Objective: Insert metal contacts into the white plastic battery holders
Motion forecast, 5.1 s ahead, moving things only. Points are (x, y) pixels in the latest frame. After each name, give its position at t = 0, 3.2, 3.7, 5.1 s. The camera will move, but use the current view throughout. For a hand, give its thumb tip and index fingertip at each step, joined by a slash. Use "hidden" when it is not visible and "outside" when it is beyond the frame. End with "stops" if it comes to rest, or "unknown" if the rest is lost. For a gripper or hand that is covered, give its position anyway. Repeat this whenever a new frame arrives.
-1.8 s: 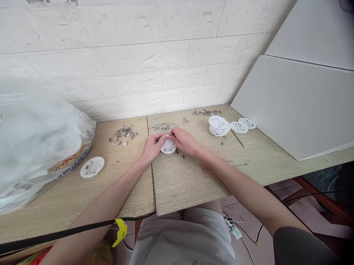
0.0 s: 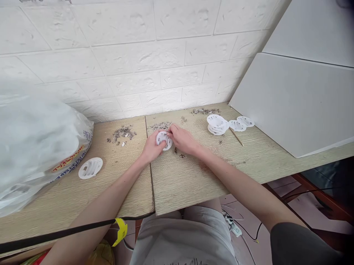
left hand: (165, 142)/(167, 134) (173, 127)/(177, 133) (177, 151)/(170, 130) (174, 150)/(168, 130)
right hand: (168, 134)/(168, 134) (170, 136)/(171, 137) stops

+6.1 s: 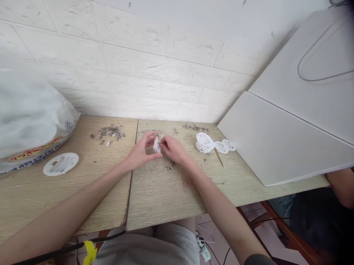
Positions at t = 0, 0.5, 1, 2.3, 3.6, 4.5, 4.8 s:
round white plastic battery holder: (157, 146) (156, 144) (150, 140) (154, 144) (153, 140) stops
left hand: (162, 155)/(158, 134) (160, 150)/(163, 139) (153, 143)/(157, 137) (157, 150)/(159, 139) (155, 141)/(158, 135) (150, 135)/(157, 138) (150, 134)/(156, 138)

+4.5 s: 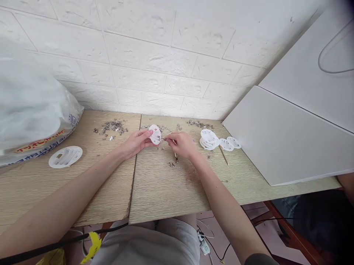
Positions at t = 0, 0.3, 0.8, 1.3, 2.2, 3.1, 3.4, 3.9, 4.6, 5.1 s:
left hand: (154, 131)/(160, 134) (153, 129)/(159, 133) (154, 130)/(160, 135) (157, 133)/(161, 136) (156, 132)/(160, 137) (157, 132)/(161, 136) (157, 132)/(161, 136) (157, 133)/(160, 135) (158, 132)/(160, 134) (160, 139)/(160, 129)
right hand: (169, 139)/(164, 143) (168, 141)/(163, 145) (169, 141)/(164, 146) (168, 142)/(167, 149) (168, 142)/(167, 149) (169, 142)/(169, 149) (169, 142)/(168, 149) (169, 143)/(167, 149) (169, 144)/(164, 148) (171, 139)/(163, 140)

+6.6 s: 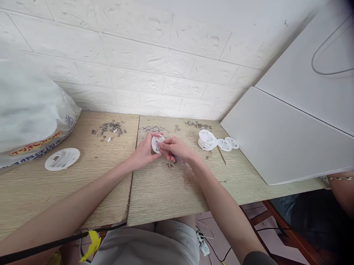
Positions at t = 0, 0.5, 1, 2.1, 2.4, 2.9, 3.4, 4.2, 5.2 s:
small thin screwdriver: (175, 156) (172, 156) (170, 157) hidden hidden hidden (164, 143) (164, 145) (161, 144)
left hand: (164, 154)/(161, 138) (161, 149)/(159, 128) (158, 147)/(158, 129) (158, 150)/(160, 136) (158, 150)/(159, 136) (165, 154)/(161, 141) (164, 152)/(157, 132) (163, 152)/(156, 128) (161, 152)/(155, 127)
right hand: (159, 145)/(162, 153) (158, 144)/(159, 152) (158, 146)/(158, 151) (154, 144)/(154, 152) (154, 144)/(156, 153) (157, 139)/(155, 144) (159, 146)/(161, 149) (161, 146)/(164, 152) (159, 146)/(160, 150)

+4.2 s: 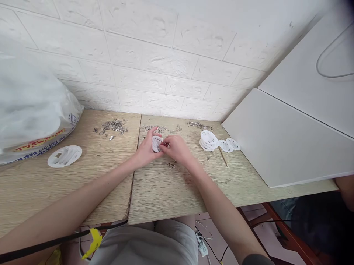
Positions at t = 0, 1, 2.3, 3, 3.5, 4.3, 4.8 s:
small thin screwdriver: (165, 144) (162, 143) (168, 136) (169, 130) (174, 122) (180, 112) (192, 120)
left hand: (165, 152)/(158, 128) (163, 152)/(157, 126) (167, 154)/(161, 134) (168, 156)/(165, 133) unknown
right hand: (162, 146)/(165, 152) (160, 146)/(162, 149) (163, 138)/(163, 140) (161, 131)/(159, 134) unknown

